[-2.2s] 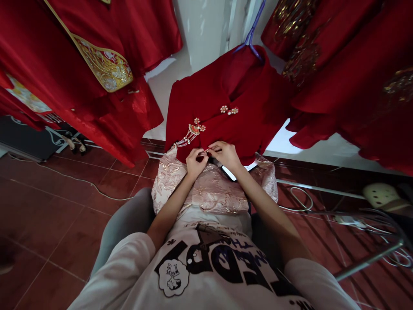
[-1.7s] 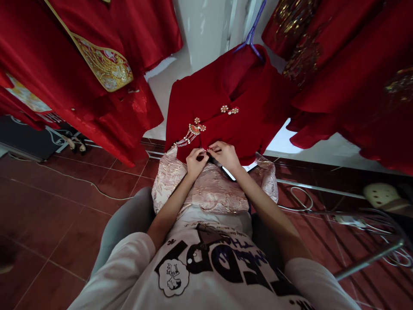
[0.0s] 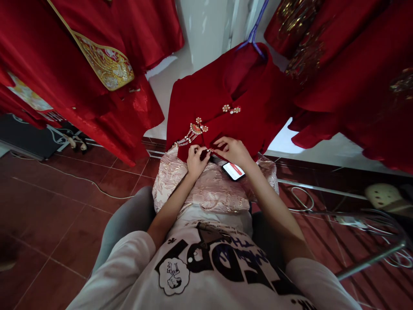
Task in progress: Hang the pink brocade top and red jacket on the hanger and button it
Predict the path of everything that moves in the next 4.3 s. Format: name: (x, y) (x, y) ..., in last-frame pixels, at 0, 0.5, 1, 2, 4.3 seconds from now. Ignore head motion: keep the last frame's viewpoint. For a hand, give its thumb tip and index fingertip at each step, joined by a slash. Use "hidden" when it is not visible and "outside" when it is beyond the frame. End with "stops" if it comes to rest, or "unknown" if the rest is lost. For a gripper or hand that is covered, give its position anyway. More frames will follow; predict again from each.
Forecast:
red jacket with pearl buttons: (227, 107) (227, 106) (228, 106) (229, 105) (231, 97)
right hand: (214, 151)/(214, 145) (213, 151)/(212, 148) (213, 152)/(212, 150) (221, 158)/(221, 154) unknown

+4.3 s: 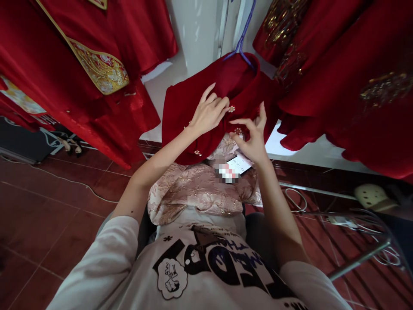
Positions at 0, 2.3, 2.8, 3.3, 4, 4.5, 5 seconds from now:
red jacket with pearl buttons: (219, 103) (169, 147) stops
pink brocade top: (203, 185) (205, 166) (206, 165) (206, 172) (206, 175) stops
purple hanger: (238, 52) (239, 58) (239, 52) (239, 52) (233, 51) (232, 48) (231, 45)
left hand: (226, 108)/(227, 108) (185, 95)/(184, 95) (172, 97)/(173, 101) (208, 120)/(204, 114) (214, 135)/(213, 125) (210, 131)/(209, 122) (212, 130)/(208, 122)

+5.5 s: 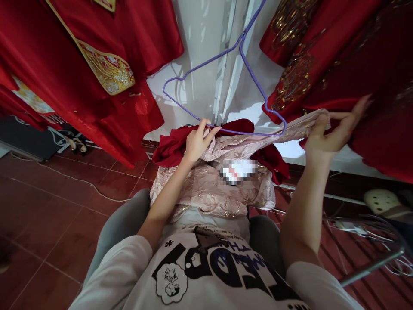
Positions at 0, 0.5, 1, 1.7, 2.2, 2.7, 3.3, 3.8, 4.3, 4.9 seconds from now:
red jacket with pearl buttons: (174, 146) (174, 146) (174, 146) (174, 146) (174, 146) (174, 146) (174, 146) (174, 146) (167, 122) (198, 107)
pink brocade top: (210, 177) (212, 176) (214, 177) (210, 171) (211, 168) (211, 169) (211, 166) (211, 167) (208, 166) (209, 170)
purple hanger: (239, 48) (241, 50) (247, 52) (251, 49) (250, 46) (250, 47) (250, 46) (247, 48) (247, 47) (242, 49)
left hand: (218, 128)/(213, 124) (222, 128)/(217, 124) (244, 123)/(239, 129) (176, 120)/(177, 119) unknown
right hand: (323, 117)/(320, 119) (318, 116)/(319, 115) (293, 83)/(294, 84) (288, 86)/(291, 86) (287, 89)/(289, 89) (287, 89)/(289, 90) (285, 90)/(290, 91) (283, 90)/(287, 92) (277, 93)/(282, 97) (263, 74)/(269, 103)

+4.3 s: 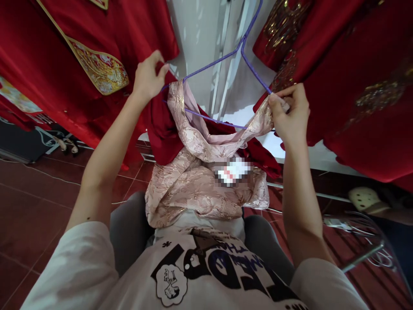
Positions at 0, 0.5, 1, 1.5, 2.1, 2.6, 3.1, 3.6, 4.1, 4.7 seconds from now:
red jacket with pearl buttons: (163, 125) (193, 111) (197, 109) (207, 108) (210, 108) (219, 104) (228, 104) (229, 106) (227, 104) (224, 104)
pink brocade top: (204, 169) (205, 173) (202, 178) stops
left hand: (168, 69)/(169, 72) (211, 69)/(199, 77) (197, 79)/(193, 90) (199, 82)/(198, 90) (198, 82)/(197, 90) (202, 84)/(198, 92) (206, 91)/(201, 95) (207, 92)/(202, 98) (208, 94)/(202, 97) (213, 113)/(212, 101)
right hand: (270, 97)/(274, 101) (256, 79)/(262, 106) unknown

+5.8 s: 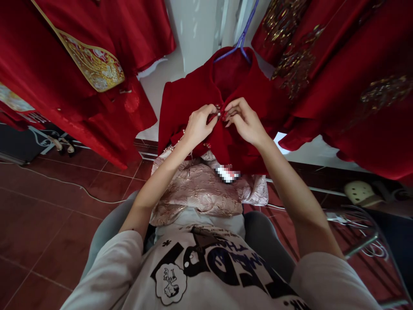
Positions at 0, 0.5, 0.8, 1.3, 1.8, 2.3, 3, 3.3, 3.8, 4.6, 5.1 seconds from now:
left hand: (216, 116)/(219, 116) (216, 120)/(220, 119) (222, 119)/(221, 120) (220, 120)/(221, 122) (219, 123)/(225, 118) (218, 125)/(229, 116) (193, 136)/(193, 129) (195, 136)/(198, 128) (195, 133)/(197, 125) (194, 130)/(197, 128) (198, 145)/(197, 136)
right hand: (221, 114)/(221, 107) (222, 116)/(223, 106) (221, 118)/(224, 107) (220, 119)/(225, 107) (218, 122)/(226, 101) (225, 139)/(228, 117) (235, 142)/(242, 124) (211, 143)/(213, 134) (199, 131)/(199, 122) (202, 128)/(199, 123) (212, 139)/(209, 138)

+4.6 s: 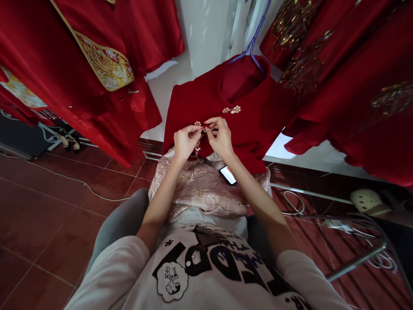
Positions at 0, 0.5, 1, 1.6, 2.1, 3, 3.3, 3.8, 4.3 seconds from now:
left hand: (200, 131)/(203, 129) (203, 146)/(203, 136) (204, 160)/(190, 141) (199, 152)/(189, 133) (196, 151)/(193, 143) (198, 154)/(199, 149) (199, 154)/(200, 151) (201, 156)/(200, 153) (201, 156)/(201, 152)
right hand: (208, 129)/(206, 124) (218, 140)/(215, 139) (228, 146)/(225, 147) (220, 153)/(223, 147) (223, 153)/(223, 151) (206, 152)/(210, 149) (206, 152)/(210, 150) (206, 152)/(206, 152) (205, 153)/(205, 152)

